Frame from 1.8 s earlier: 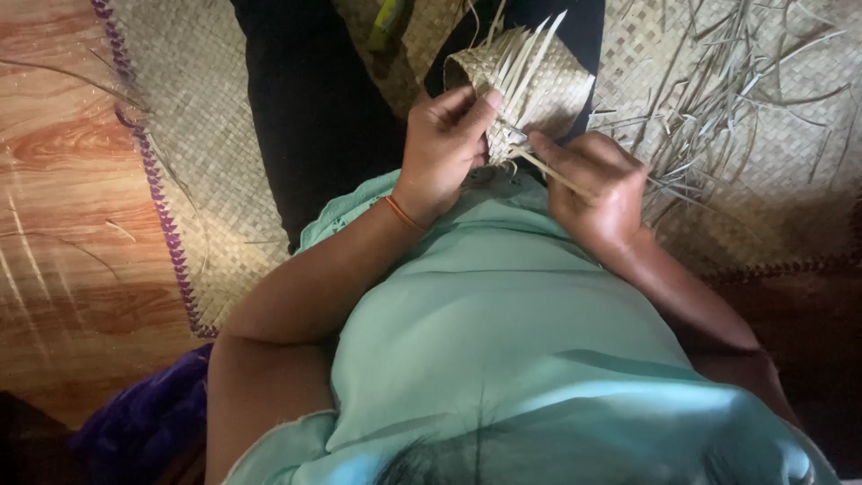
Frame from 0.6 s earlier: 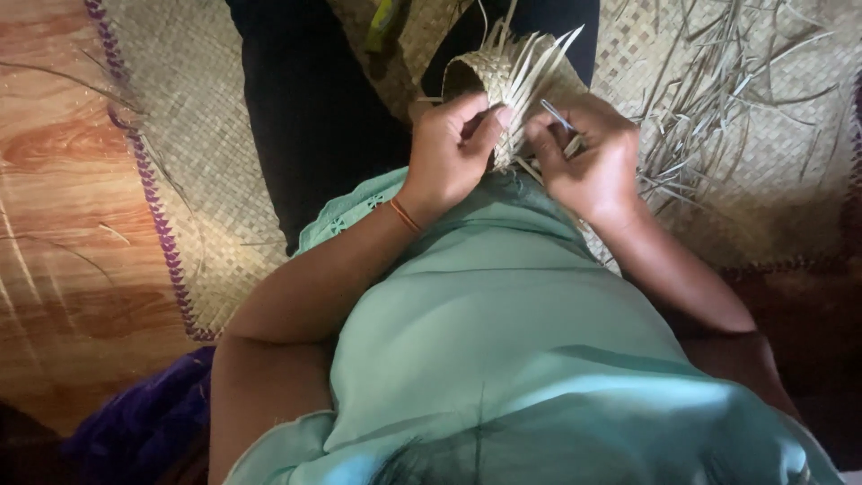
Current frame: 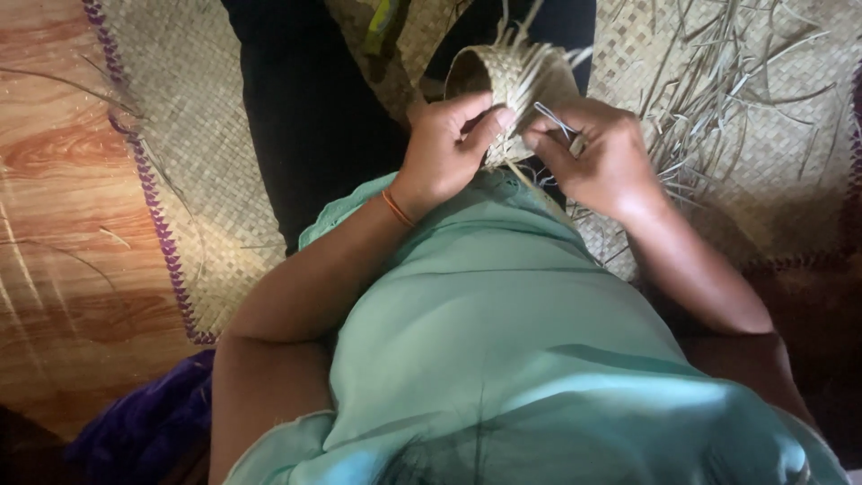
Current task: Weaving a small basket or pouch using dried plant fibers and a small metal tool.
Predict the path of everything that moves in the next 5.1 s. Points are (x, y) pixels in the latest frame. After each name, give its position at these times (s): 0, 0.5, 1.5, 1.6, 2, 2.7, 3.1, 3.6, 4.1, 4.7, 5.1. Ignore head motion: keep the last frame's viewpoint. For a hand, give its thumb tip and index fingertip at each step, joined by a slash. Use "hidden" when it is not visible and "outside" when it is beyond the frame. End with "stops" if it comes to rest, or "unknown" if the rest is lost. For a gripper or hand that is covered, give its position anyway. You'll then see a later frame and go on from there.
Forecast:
small woven basket: (515, 97) (519, 97) (525, 97) (527, 95) (527, 95) (534, 94) (537, 88) (537, 85) (530, 84) (534, 103) (534, 97)
small metal weaving tool: (554, 119) (553, 115) (571, 138) (565, 139) (565, 112) (566, 100) (560, 112) (532, 120) (518, 118) (526, 133) (529, 118)
left hand: (506, 119)/(504, 122) (509, 119)/(501, 125) (518, 150)/(519, 140) (516, 149)/(513, 145) (513, 137)/(521, 129) (502, 130)/(508, 109) (498, 124)/(501, 104) (497, 127)/(503, 105) (491, 124)/(497, 102) (507, 135)/(514, 115) (509, 133)/(516, 119)
right hand: (534, 133)/(535, 138) (538, 125)/(532, 130) (534, 139)/(532, 140) (528, 143)/(531, 140) (531, 140)/(524, 138) (564, 128)/(560, 106) (567, 129)/(560, 130) (579, 131)/(553, 128) (552, 125)/(540, 129) (561, 144)/(546, 144) (548, 133)/(546, 127)

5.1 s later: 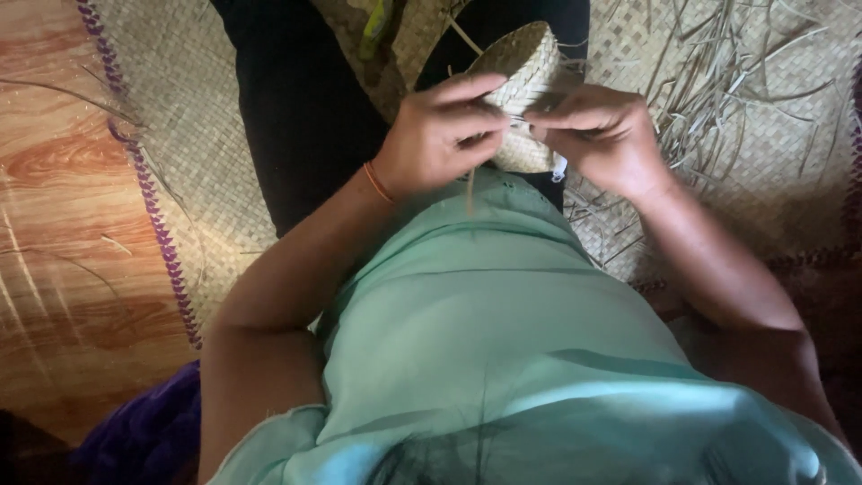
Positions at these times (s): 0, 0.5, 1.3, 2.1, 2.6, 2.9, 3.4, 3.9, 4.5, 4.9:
small metal weaving tool: (519, 119) (517, 112) (514, 117) (513, 117) (509, 118) (509, 120) (513, 122) (504, 132) (510, 126) (515, 128)
left hand: (499, 133)/(504, 118) (502, 126)/(505, 106) (492, 119)/(494, 104) (492, 111)/(485, 113) (479, 112)/(476, 110) (476, 120)/(475, 114) (490, 124)/(492, 117) (488, 132)/(474, 133) (482, 128)/(487, 118) (502, 127)/(506, 114)
right hand: (538, 132)/(535, 126) (539, 128)/(531, 115) (539, 128)/(535, 120) (534, 129)/(535, 117) (531, 125)/(536, 123) (528, 126)/(536, 126) (532, 126)/(537, 128) (520, 143)/(524, 135) (527, 137)/(531, 135) (530, 138)/(534, 134)

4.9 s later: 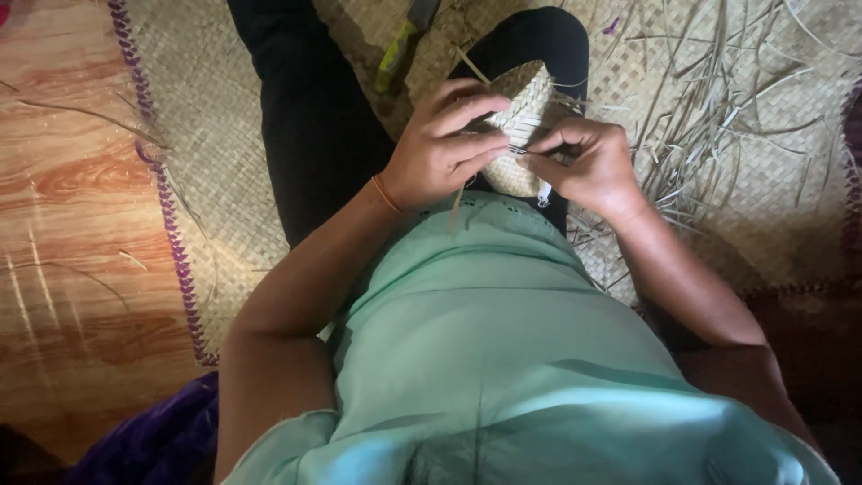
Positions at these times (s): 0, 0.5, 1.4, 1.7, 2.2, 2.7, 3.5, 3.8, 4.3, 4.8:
small metal weaving tool: (517, 150) (509, 147) (504, 151) (503, 152) (503, 152) (502, 159) stops
left hand: (506, 147)/(509, 136) (486, 141)/(491, 127) (489, 148)/(483, 140) (484, 146)/(479, 138) (482, 143)/(482, 141) (482, 153)/(478, 140) (473, 163)/(477, 142) (472, 159)/(477, 140) (467, 157)/(474, 148) (477, 160)/(478, 144)

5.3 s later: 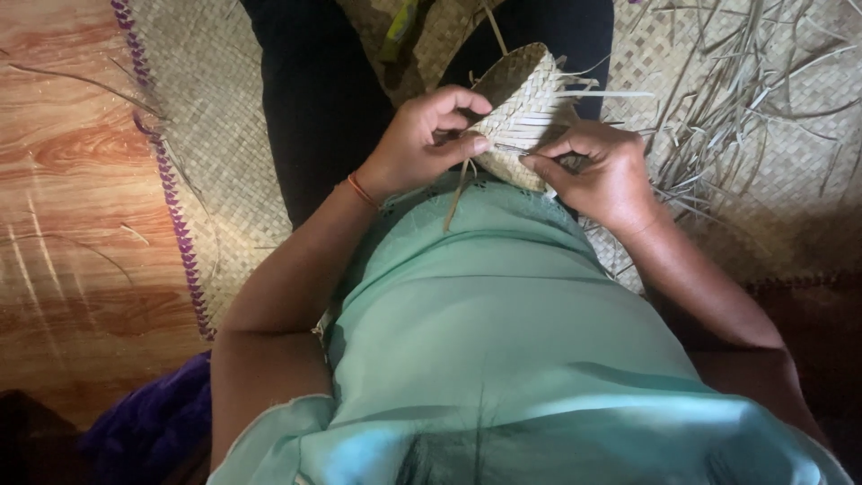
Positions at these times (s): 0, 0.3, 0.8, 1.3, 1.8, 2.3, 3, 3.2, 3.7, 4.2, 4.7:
small woven basket: (519, 113) (519, 112) (519, 113) (520, 111) (525, 104) stops
small metal weaving tool: (510, 148) (511, 146) (508, 143) (510, 143) (523, 137) (521, 119) (519, 130) (523, 128) (522, 129) (519, 132) (514, 135)
left hand: (483, 150)/(487, 109) (470, 142)/(476, 122) (475, 138)/(484, 129) (478, 138)/(483, 128) (485, 129)/(491, 124) (489, 141)/(494, 122) (487, 136)/(499, 135) (487, 139)/(500, 135) (490, 139)/(501, 139) (496, 145)/(492, 146) (481, 156)/(490, 145)
right hand: (535, 157)/(545, 158) (532, 158)/(545, 152) (531, 154)/(542, 151) (533, 153)/(543, 151) (544, 142)/(551, 140) (505, 132)/(513, 129) (505, 140)/(509, 134) (507, 143)/(508, 138) (509, 143)/(512, 140) (500, 143)/(505, 137) (494, 148)/(497, 135)

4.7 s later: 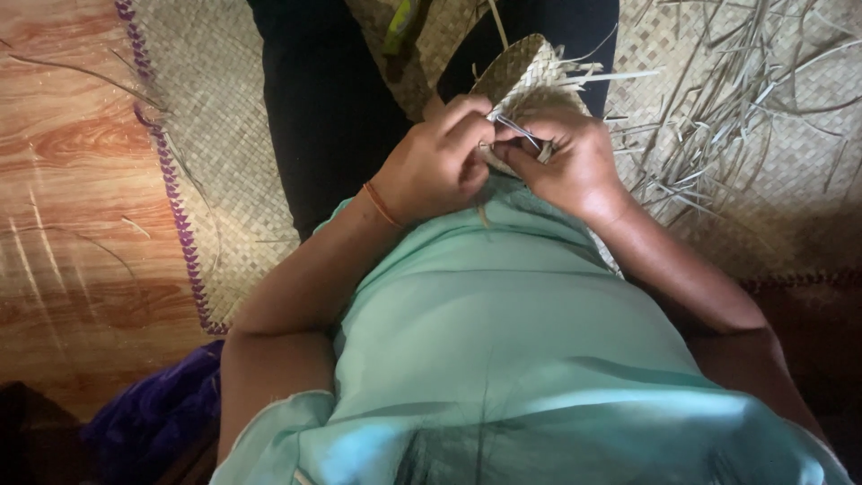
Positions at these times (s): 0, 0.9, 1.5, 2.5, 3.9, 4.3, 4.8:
small metal weaving tool: (516, 129) (509, 148) (493, 160) (510, 158) (507, 146) (505, 148) (512, 140)
left hand: (481, 150)/(491, 140) (479, 136)/(487, 142) (490, 139)/(484, 139) (485, 150)/(489, 128) (487, 154)/(495, 123) (478, 155)/(489, 129) (476, 145)/(489, 119)
right hand: (495, 142)/(498, 130) (494, 132)/(500, 142) (494, 138)/(492, 138) (497, 142)/(499, 141) (544, 155)/(519, 150) (549, 149)/(525, 161) (547, 149)/(526, 139)

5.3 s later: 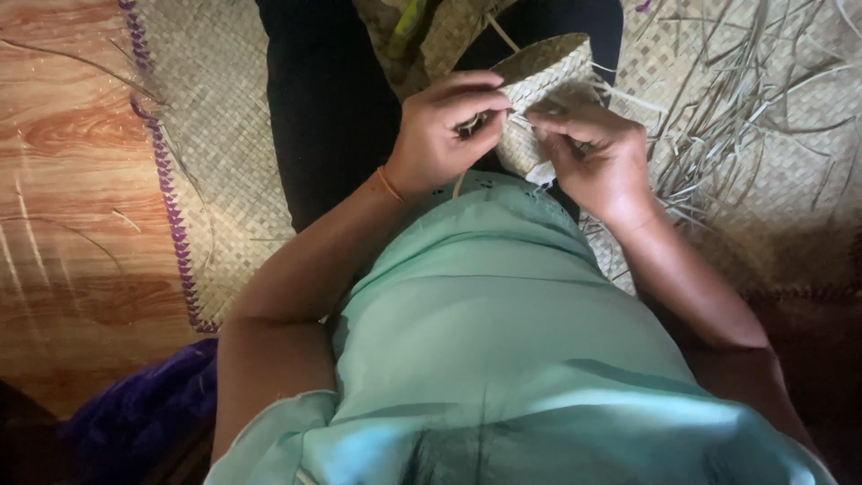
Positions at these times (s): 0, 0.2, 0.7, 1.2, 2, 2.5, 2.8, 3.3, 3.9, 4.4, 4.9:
left hand: (502, 117)/(507, 96) (502, 124)/(508, 90) (501, 94)/(502, 75) (497, 90)/(505, 67) (489, 94)/(498, 80) (510, 118)/(506, 120) (510, 110)/(510, 94) (505, 143)/(515, 128) (499, 128)/(500, 121) (497, 128)/(501, 117) (480, 131)/(487, 125)

